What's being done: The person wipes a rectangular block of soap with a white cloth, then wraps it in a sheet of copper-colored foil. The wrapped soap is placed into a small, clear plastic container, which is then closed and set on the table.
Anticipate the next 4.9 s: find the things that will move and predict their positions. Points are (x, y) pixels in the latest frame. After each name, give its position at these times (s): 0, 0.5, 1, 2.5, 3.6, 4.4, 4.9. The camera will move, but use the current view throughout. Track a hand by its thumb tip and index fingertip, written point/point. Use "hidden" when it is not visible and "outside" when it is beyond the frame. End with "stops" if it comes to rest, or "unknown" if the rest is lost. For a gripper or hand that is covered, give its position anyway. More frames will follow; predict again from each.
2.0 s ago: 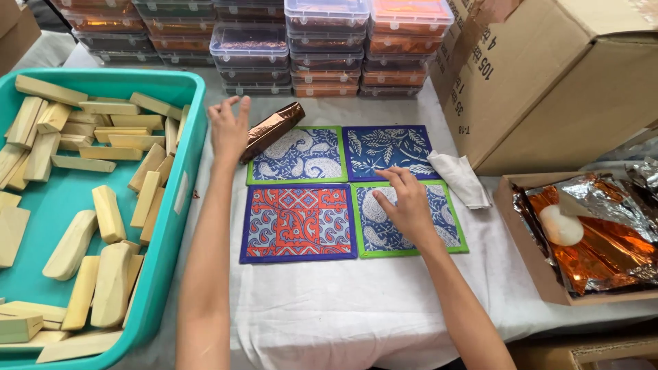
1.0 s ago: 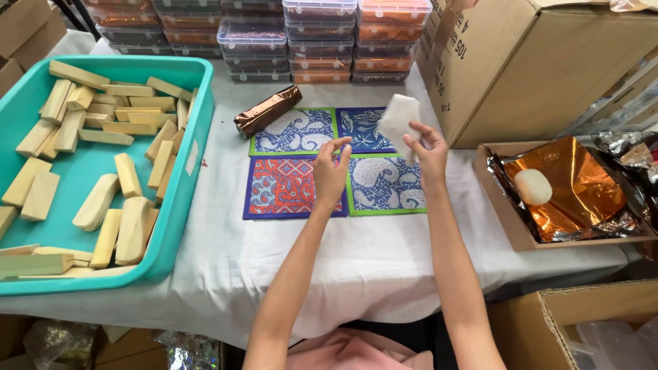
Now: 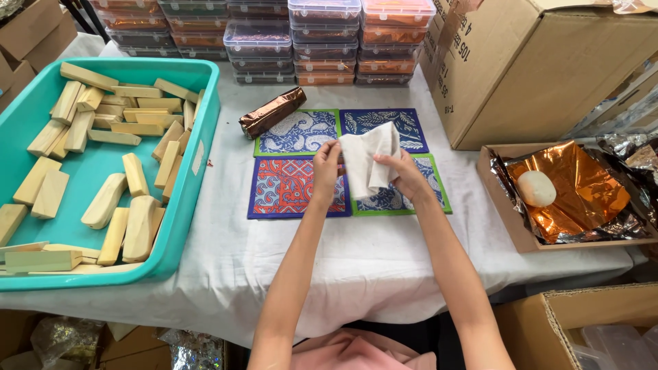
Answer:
white cloth: (368, 157) (361, 156) (371, 166) (420, 158) (405, 149) stops
yellowish rectangular soap block: (135, 175) (135, 175) (135, 175) (135, 175) (135, 175) (134, 158) (71, 120)
left hand: (338, 144)/(345, 142) (342, 145)/(344, 144) (366, 153)/(370, 148) (363, 155)/(365, 148) (147, 167)/(126, 162) (139, 178)/(122, 157) (80, 132)/(87, 125)
right hand: (375, 156)/(380, 148) (382, 148)/(379, 143) (379, 152)/(373, 148) (426, 135)/(407, 129) (428, 134)/(418, 125) stops

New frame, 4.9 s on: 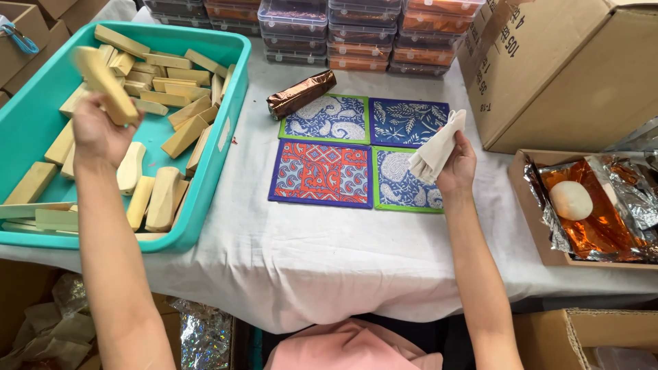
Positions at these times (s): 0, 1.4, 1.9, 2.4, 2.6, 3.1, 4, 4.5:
white cloth: (437, 148) (444, 150) (437, 147) (448, 120) (431, 145) (446, 151) (421, 160) (398, 176)
yellowish rectangular soap block: (106, 85) (315, 105) (346, 144) (370, 176) (370, 176) (389, 167) (397, 141) (401, 126)
pale curved soap block: (131, 168) (311, 113) (404, 165) stops
left hand: (113, 99)/(120, 93) (308, 132)/(288, 110) (429, 166)/(414, 144) (451, 136)/(441, 130) (478, 173)/(468, 166) (390, 177)/(388, 158) (417, 187)/(420, 159) (392, 159)/(378, 131)
right hand: (461, 132)/(450, 124) (478, 140)/(468, 118) (464, 140)/(450, 117) (450, 134)/(427, 124) (443, 156)/(429, 139) (445, 148)/(426, 139) (442, 131)/(431, 123) (405, 140)/(397, 137)

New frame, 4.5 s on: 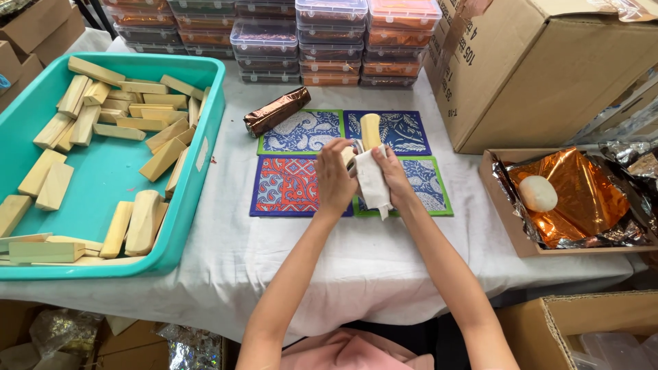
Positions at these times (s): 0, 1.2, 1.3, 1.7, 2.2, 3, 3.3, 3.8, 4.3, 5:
white cloth: (372, 182) (383, 179) (376, 180) (387, 179) (401, 161) (381, 161) (367, 181) (385, 181) (384, 169) (375, 181)
yellowish rectangular soap block: (371, 135) (380, 141) (365, 139) (366, 158) (392, 191) (386, 168) (355, 144) (364, 154) (385, 171) (368, 139)
left hand: (364, 167)/(347, 141) (383, 180)/(361, 144) (373, 175)/(349, 138) (354, 158)/(344, 135) (394, 197)/(397, 167) (385, 201)/(370, 150) (374, 177)/(340, 136) (361, 158)/(348, 138) (382, 181)/(376, 168) (378, 179)/(354, 138)
right hand: (375, 147)/(368, 145) (391, 143)/(376, 150) (380, 146)/(367, 147) (388, 143)/(377, 150) (417, 137)/(403, 136) (405, 137)/(385, 131) (370, 151)/(360, 146) (385, 144)/(374, 150) (399, 141)/(382, 140) (381, 145)/(367, 145)

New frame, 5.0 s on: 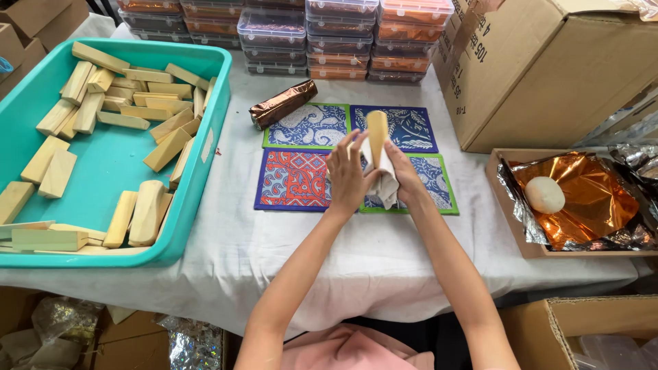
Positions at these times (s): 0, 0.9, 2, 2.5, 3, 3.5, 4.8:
white cloth: (382, 177) (401, 141) (412, 148) (383, 173) (384, 160) (408, 142) (378, 172)
yellowish rectangular soap block: (377, 134) (406, 167) (411, 173) (379, 135) (376, 150) (374, 156) (374, 156)
pale curved soap block: (350, 161) (350, 161) (350, 161) (350, 161) (353, 158) (361, 137) (362, 143)
left hand: (386, 174)/(364, 132) (403, 197)/(399, 169) (399, 195)/(398, 155) (382, 171)/(354, 133) (354, 170)/(338, 142) (359, 143)/(338, 127) (382, 174)/(347, 126)
right hand: (389, 140)/(375, 140) (425, 132)/(396, 139) (437, 132)/(412, 133) (387, 142)/(376, 138) (377, 154)/(380, 150) (441, 127)/(422, 107) (378, 146)/(369, 144)

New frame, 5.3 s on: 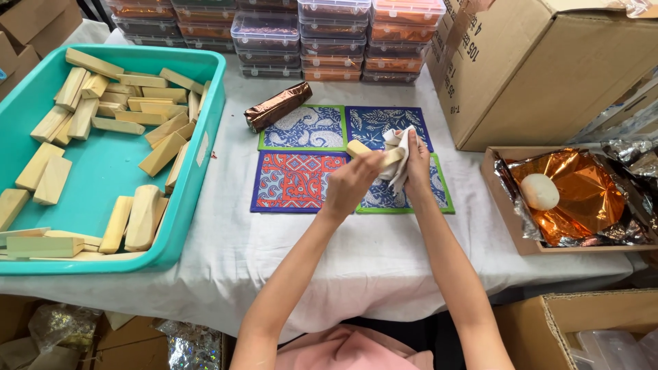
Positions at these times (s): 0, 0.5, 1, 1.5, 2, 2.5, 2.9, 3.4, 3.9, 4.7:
white cloth: (399, 157) (405, 144) (376, 169) (399, 151) (389, 144) (372, 173) (409, 148) (377, 167) (390, 153) (393, 141)
pale curved soap block: (389, 158) (402, 167) (363, 126) (376, 152) (390, 175) (352, 143) (389, 160) (370, 137) (374, 161) (387, 170)
left hand: (381, 170)/(381, 152) (396, 189)/(396, 174) (373, 163)/(341, 126) (364, 153)/(362, 141) (392, 194)/(382, 146) (373, 173)/(343, 125) (373, 169)/(375, 150) (382, 175)/(358, 129) (375, 177)/(373, 148) (395, 200)/(382, 145)
right hand: (414, 131)/(396, 133) (425, 133)/(402, 136) (374, 146)/(367, 135) (404, 132)/(397, 134) (389, 142)/(388, 137) (362, 158)/(361, 145) (414, 131)/(409, 129) (376, 147)/(372, 142) (392, 137)/(385, 143) (400, 135)/(395, 133)

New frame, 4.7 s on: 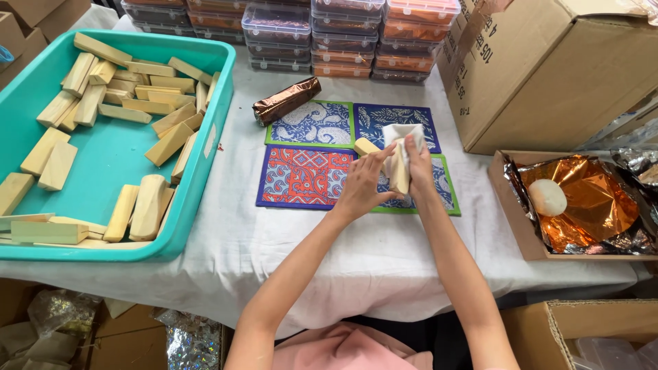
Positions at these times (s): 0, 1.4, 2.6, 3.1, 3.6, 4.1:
white cloth: (403, 141) (437, 143) (462, 162) stops
yellowish rectangular soap block: (366, 148) (366, 148) (387, 161) (367, 166) (377, 171) (369, 170)
pale curved soap block: (399, 170) (358, 151) (368, 151) (339, 127) (376, 160) (369, 158)
left hand: (402, 200)/(393, 144) (368, 156)/(350, 142) (371, 156)/(361, 138) (339, 134)/(328, 117) (374, 171)/(371, 142) (353, 173)/(352, 149)
right hand: (410, 134)/(405, 133) (453, 133)/(459, 133) (379, 166)/(390, 148) (375, 178)/(371, 157) (395, 145)/(395, 133) (381, 170)/(383, 148)

